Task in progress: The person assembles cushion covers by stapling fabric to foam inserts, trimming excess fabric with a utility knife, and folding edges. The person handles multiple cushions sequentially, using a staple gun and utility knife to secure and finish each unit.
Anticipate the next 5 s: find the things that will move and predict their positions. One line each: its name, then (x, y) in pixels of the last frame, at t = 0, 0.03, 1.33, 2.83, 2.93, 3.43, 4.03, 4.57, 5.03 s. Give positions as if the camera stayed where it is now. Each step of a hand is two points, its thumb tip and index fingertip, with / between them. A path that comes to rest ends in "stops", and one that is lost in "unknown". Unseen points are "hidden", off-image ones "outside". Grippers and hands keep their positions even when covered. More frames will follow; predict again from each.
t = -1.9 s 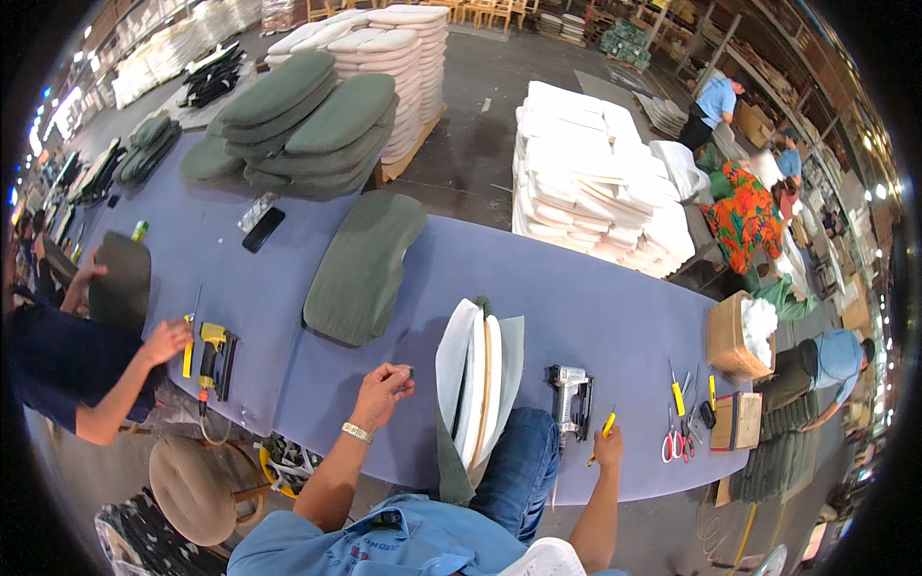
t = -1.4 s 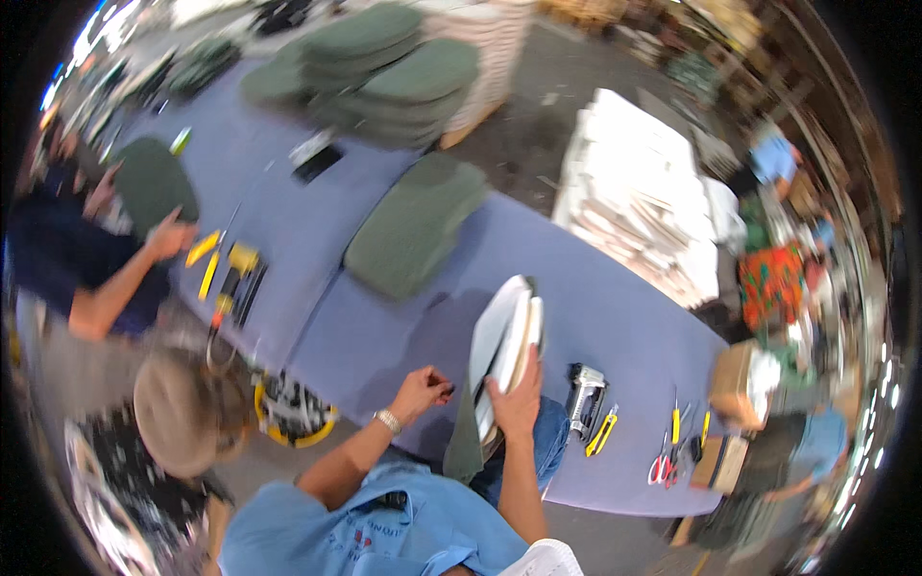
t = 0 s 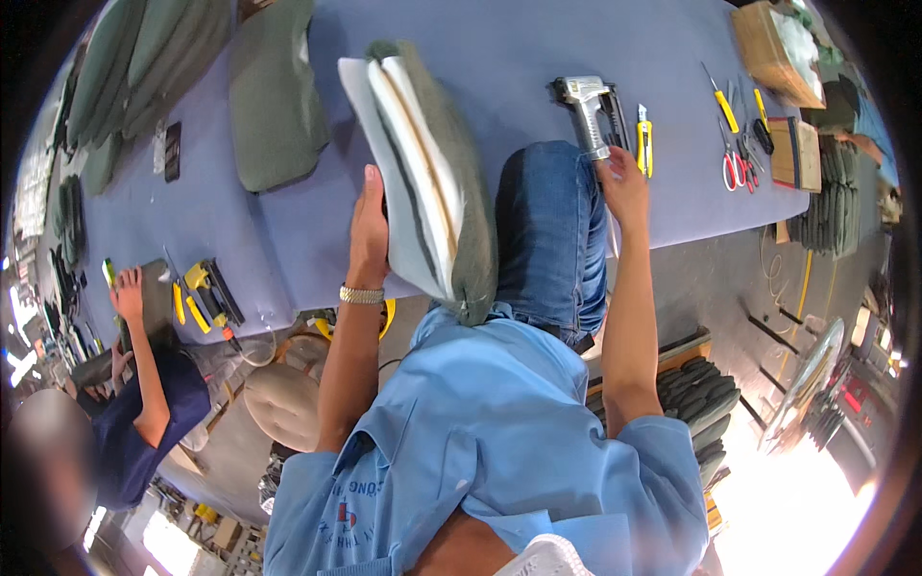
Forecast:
green fabric-covered cushion with open edge: (425, 180) (427, 179) (392, 184) (505, 181) (517, 163) (516, 125) (469, 122) (494, 137) (484, 144)
left hand: (368, 168)/(409, 171) (366, 161)/(403, 162) (365, 241)/(337, 171) (368, 271)/(388, 279) (405, 257)/(435, 263) (442, 113)/(448, 112) (476, 256)/(440, 224) (525, 260)/(465, 216) (514, 264)/(466, 218)
right hand: (599, 161)/(611, 148) (596, 156)/(609, 143) (465, 125)/(482, 67) (636, 160)/(632, 163) (645, 169)/(643, 170) (551, 278)/(593, 226) (477, 227)/(481, 215) (506, 207)/(521, 223) (483, 226)/(520, 254)

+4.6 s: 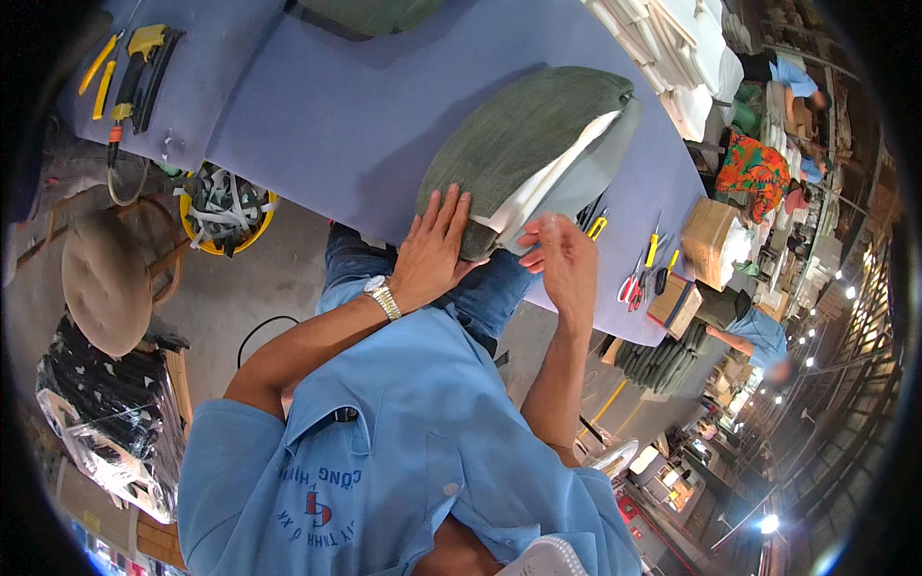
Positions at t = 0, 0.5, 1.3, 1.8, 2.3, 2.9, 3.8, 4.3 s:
green fabric-covered cushion with open edge: (530, 156) (527, 155) (504, 142) (509, 116) (505, 112) (495, 91) (496, 115) (507, 120)
silver pneumatic staple gun: (592, 213) (592, 213) (592, 213) (592, 213) (592, 213) (592, 213) (592, 213) (575, 187)
left hand: (483, 263)/(464, 193) (470, 260)/(469, 196) (441, 221)/(439, 164) (418, 192)/(415, 145) (383, 188)/(400, 149) (376, 148)/(373, 128) (391, 171)/(382, 134) (409, 177)/(395, 138)
right hand: (544, 215)/(529, 233) (498, 214)/(501, 255) (462, 177)/(467, 223) (443, 144)/(439, 187) (410, 157)/(409, 183) (386, 152)/(386, 168) (545, 183)/(548, 182) (560, 202)/(577, 199)

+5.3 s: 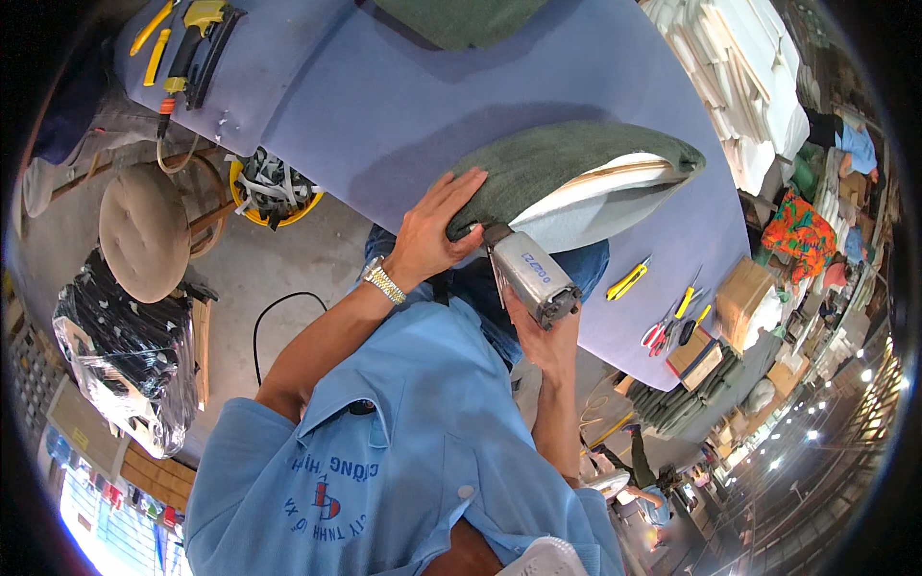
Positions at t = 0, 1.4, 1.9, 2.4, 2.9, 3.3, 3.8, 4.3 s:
green fabric-covered cushion with open edge: (579, 181) (565, 170) (543, 139) (527, 154) (486, 155) (544, 172) (560, 242) (565, 247)
silver pneumatic staple gun: (532, 274) (598, 299) (619, 241) (654, 270) (668, 281) stops
left hand: (475, 228)/(482, 175) (461, 216)/(466, 158) (438, 210)/(437, 149) (423, 224)/(416, 170) (382, 233)/(380, 183) (429, 232)/(416, 179) (446, 288)/(451, 233) (590, 213)/(579, 198)
right hand: (505, 294)/(515, 276) (562, 298)/(587, 283) (591, 252)/(617, 233) (627, 275)/(656, 270) (646, 277)/(657, 280) (672, 139)/(652, 121) (672, 223)/(647, 210) (670, 235)/(647, 217)

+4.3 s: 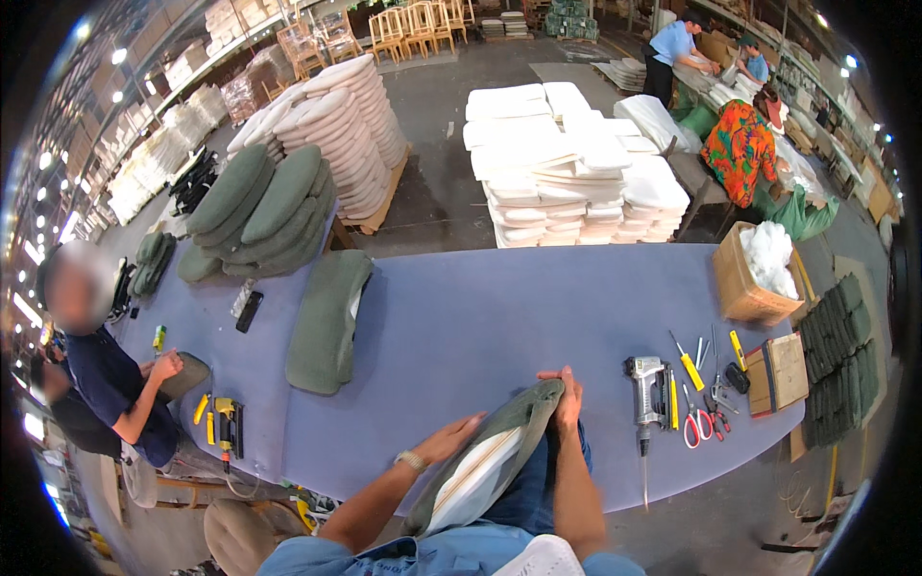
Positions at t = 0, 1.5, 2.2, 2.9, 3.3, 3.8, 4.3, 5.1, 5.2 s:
green fabric-covered cushion with open edge: (487, 458) (486, 466) (498, 452) stops
silver pneumatic staple gun: (647, 387) (647, 387) (647, 387) (647, 387) (648, 382) (620, 428) (563, 444) (591, 440) (585, 439)
left hand: (476, 423)/(483, 417) (535, 392)/(545, 384) (536, 425)/(530, 396) (545, 442)/(534, 404) (549, 435)/(538, 401) (542, 431)/(531, 393) (535, 439)/(536, 396) (548, 433)/(537, 395) (547, 430)/(535, 393)
right hand: (568, 368)/(543, 377) (535, 416)/(544, 435) (543, 426)/(533, 438) (609, 419)/(604, 423) (641, 408)/(659, 386) (609, 449)/(622, 425) (560, 471)/(573, 442) (585, 462)/(594, 440) (577, 458)/(588, 442)

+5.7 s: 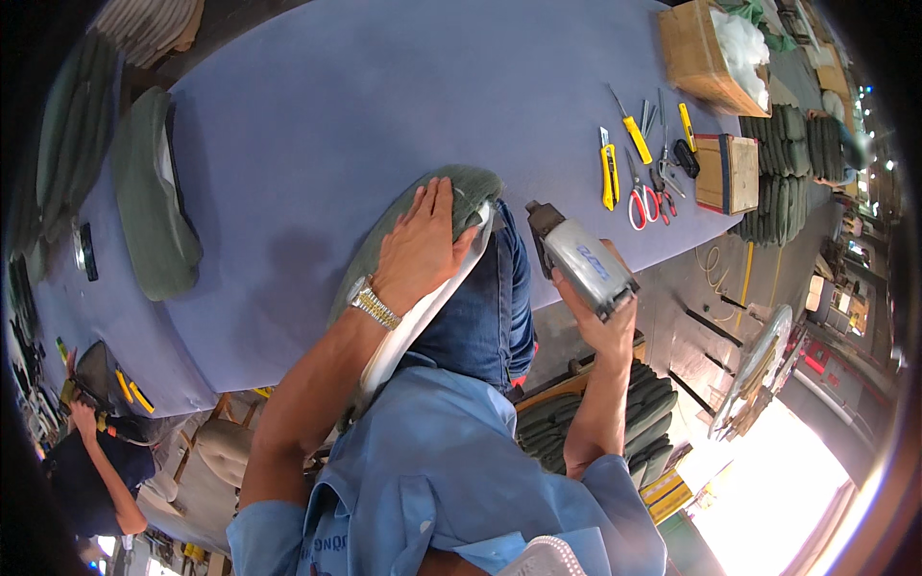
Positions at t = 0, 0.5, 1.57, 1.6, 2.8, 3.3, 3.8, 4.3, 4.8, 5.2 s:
green fabric-covered cushion with open edge: (418, 276) (415, 274) (412, 283) (411, 283) (412, 266) (397, 284) (404, 283) (408, 272) stops
silver pneumatic staple gun: (583, 262) (523, 253) (508, 254) (508, 254) (498, 261) (490, 255) (491, 257) (494, 265) (491, 272) (485, 273)
left hand: (468, 231)/(439, 180) (460, 241)/(439, 181) (453, 247)/(429, 190) (453, 247)/(426, 191) (435, 251)/(423, 185) (415, 214)/(421, 181) (436, 254)/(414, 194) (433, 257)/(410, 197) (431, 256)/(413, 194) (435, 264)/(416, 196)
right hand: (550, 279)/(568, 255) (507, 280)/(522, 243) (489, 276)/(501, 238) (490, 276)/(501, 240) (490, 287)/(497, 260) (478, 281)/(497, 234) (477, 278)/(493, 237) (481, 294)/(493, 251) (479, 297)/(492, 255) (478, 298)/(488, 257)

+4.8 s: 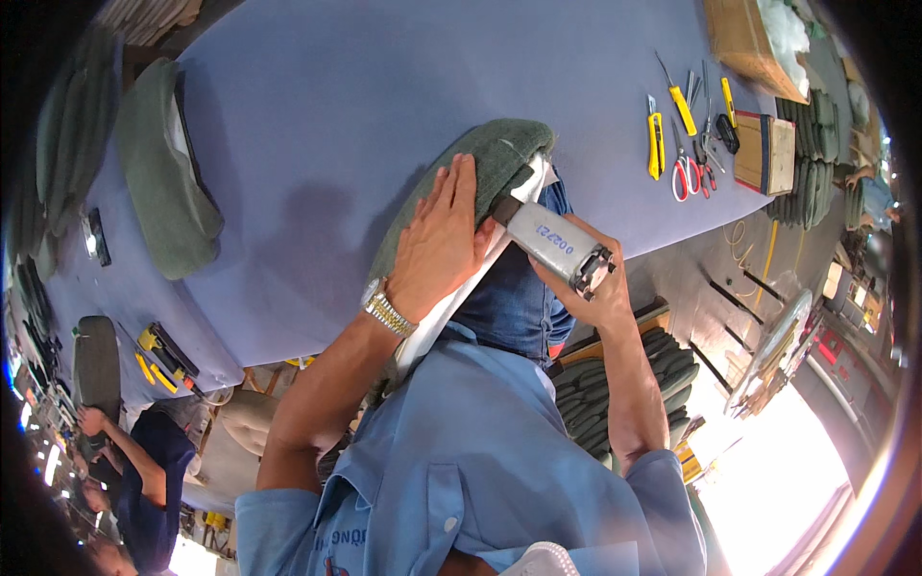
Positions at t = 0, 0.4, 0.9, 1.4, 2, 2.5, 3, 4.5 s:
green fabric-covered cushion with open edge: (458, 242) (458, 245) (454, 246) (439, 259) (456, 238) (455, 228) (454, 233) (475, 231)
silver pneumatic staple gun: (555, 246) (551, 250) (547, 265) (511, 244) (557, 183) (551, 191) (547, 194) (562, 237)
left hand: (481, 224)/(462, 158) (484, 232)/(465, 160) (481, 237)/(462, 159) (469, 232)/(455, 153) (463, 133)/(482, 114) (481, 159)/(479, 126) (492, 198)/(468, 141) (492, 217)/(462, 153)
right hand: (533, 269)/(547, 225) (532, 270)/(544, 228) (532, 279)/(540, 246) (500, 266)/(512, 224) (536, 211)/(556, 180) (530, 217)/(549, 181) (527, 221)/(547, 187) (541, 255)/(550, 221)

